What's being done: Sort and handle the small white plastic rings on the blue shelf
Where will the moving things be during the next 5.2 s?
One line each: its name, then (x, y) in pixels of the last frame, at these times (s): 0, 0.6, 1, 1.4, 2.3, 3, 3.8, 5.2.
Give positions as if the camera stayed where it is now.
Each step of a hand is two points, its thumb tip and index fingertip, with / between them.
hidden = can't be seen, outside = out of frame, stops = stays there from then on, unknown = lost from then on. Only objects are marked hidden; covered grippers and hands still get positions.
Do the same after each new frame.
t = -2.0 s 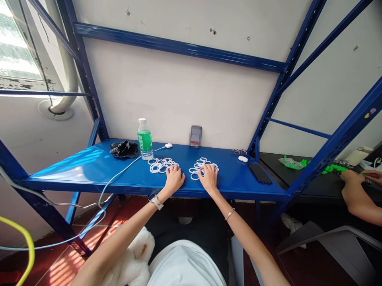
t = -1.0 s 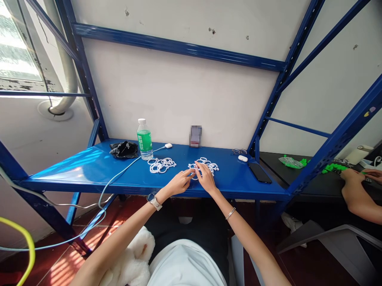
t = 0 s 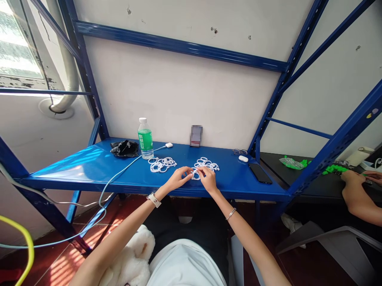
left hand: (194, 174)/(194, 172) (193, 175)/(192, 178) (192, 173)/(189, 179) (192, 172)/(187, 178) (188, 170)/(191, 170) (189, 170)/(192, 170) (182, 170)/(181, 168) (182, 170)/(188, 168)
right hand: (198, 169)/(195, 170) (195, 171)/(191, 169) (194, 173)/(189, 170) (192, 174)/(190, 169) (191, 174)/(191, 166) (191, 174)/(191, 164) (197, 169)/(199, 164) (196, 170)/(194, 166)

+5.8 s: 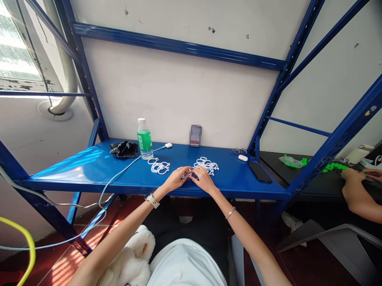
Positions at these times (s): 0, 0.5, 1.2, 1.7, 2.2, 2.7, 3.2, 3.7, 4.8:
left hand: (189, 175)/(193, 169) (182, 174)/(188, 170) (190, 174)/(192, 169) (187, 168)/(186, 176) (192, 176)/(191, 165) (191, 176)/(191, 166) (192, 177)/(191, 168) (191, 177)/(190, 168) (176, 170)/(178, 173)
right hand: (190, 175)/(188, 174) (194, 173)/(190, 172) (196, 170)/(192, 169) (193, 172)/(190, 168) (195, 170)/(191, 169) (194, 170)/(193, 170) (195, 171)/(194, 174) (194, 171)/(193, 173) (202, 167)/(203, 168)

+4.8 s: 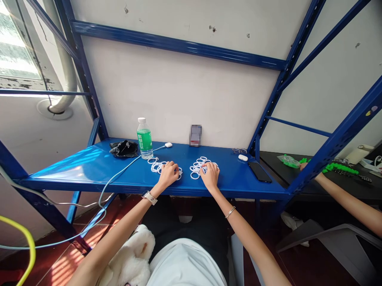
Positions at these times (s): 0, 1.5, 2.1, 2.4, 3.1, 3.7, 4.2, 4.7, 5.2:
white plastic ring: (178, 172) (186, 174) (187, 172) (189, 172) (187, 173) (188, 171) (188, 172) (188, 171) hidden
left hand: (176, 169)/(178, 172) (186, 169)/(190, 170) (192, 174)/(192, 169) (191, 172)/(191, 173) (188, 168)/(190, 173) (192, 175)/(189, 166) (192, 176)/(189, 168) (192, 175)/(189, 168) (182, 172)/(185, 163)
right hand: (202, 166)/(203, 168) (189, 177)/(187, 173) (192, 172)/(191, 174) (192, 173)/(191, 174) (191, 174)/(188, 174) (193, 171)/(191, 171) (194, 171)/(194, 175) (193, 172)/(192, 174) (201, 166)/(202, 170)

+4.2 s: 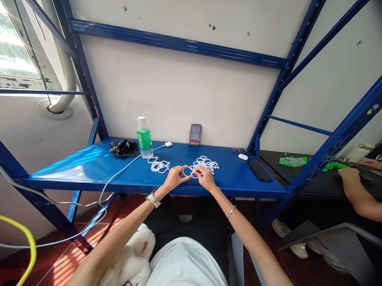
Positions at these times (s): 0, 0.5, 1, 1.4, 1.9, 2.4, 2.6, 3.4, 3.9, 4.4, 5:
white plastic ring: hidden hidden (180, 169) (181, 169) (190, 168) (189, 168) (190, 168) (189, 170) (188, 171) (188, 171) (193, 167)
left hand: (192, 175)/(189, 167) (192, 174)/(189, 167) (183, 172)/(185, 162) (181, 170)/(187, 166) (188, 171)/(193, 166) (191, 173)/(192, 160) (191, 173)/(194, 163) (190, 175)/(193, 162) (192, 174)/(193, 166) (193, 176)/(193, 168) (190, 172)/(191, 164)
right hand: (194, 171)/(194, 174) (194, 171)/(192, 173) (201, 165)/(202, 169) (201, 166)/(203, 169) (194, 170)/(189, 169) (193, 172)/(189, 173) (192, 174)/(188, 174) (192, 173)/(189, 171) (193, 172)/(192, 172) (193, 172)/(194, 176) (196, 168)/(196, 171)

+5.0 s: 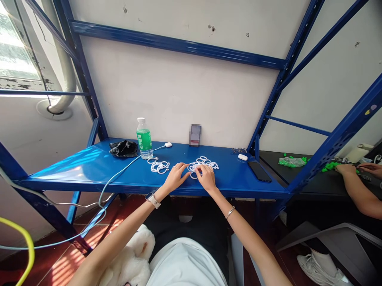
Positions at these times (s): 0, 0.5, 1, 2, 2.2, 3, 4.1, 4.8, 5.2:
left hand: (190, 172)/(191, 165) (170, 169)/(173, 165) (170, 169)/(174, 166) (187, 171)/(193, 170) (190, 171)/(193, 171) (190, 174)/(192, 166) (191, 175)/(191, 169) (167, 160)/(169, 158) (148, 163)/(152, 163)
right hand: (196, 168)/(196, 171) (202, 166)/(202, 169) (202, 166)/(201, 168) (188, 176)/(188, 173) (188, 177)/(188, 176) (193, 170)/(190, 171) (194, 170)/(194, 174) (203, 164)/(201, 165) (204, 163)/(203, 167)

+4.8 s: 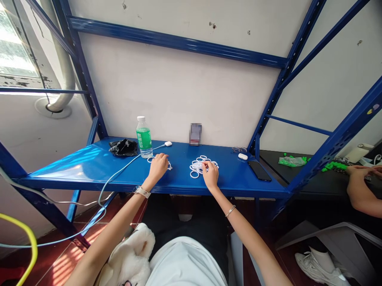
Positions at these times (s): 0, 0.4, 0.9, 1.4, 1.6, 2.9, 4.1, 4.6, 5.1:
left hand: (167, 159)/(169, 157) (148, 162)/(152, 162) (152, 164)/(150, 165) (160, 165)/(157, 166) (160, 166)/(157, 167) (188, 166)/(189, 172) (192, 175)/(191, 165) stops
right hand: (203, 163)/(201, 164) (204, 163)/(203, 166) (204, 164)/(202, 166) (204, 165)/(202, 166) (204, 165)/(202, 166) (192, 172)/(186, 170) (194, 169)/(192, 170) (194, 169)/(194, 173) (195, 169)/(194, 173)

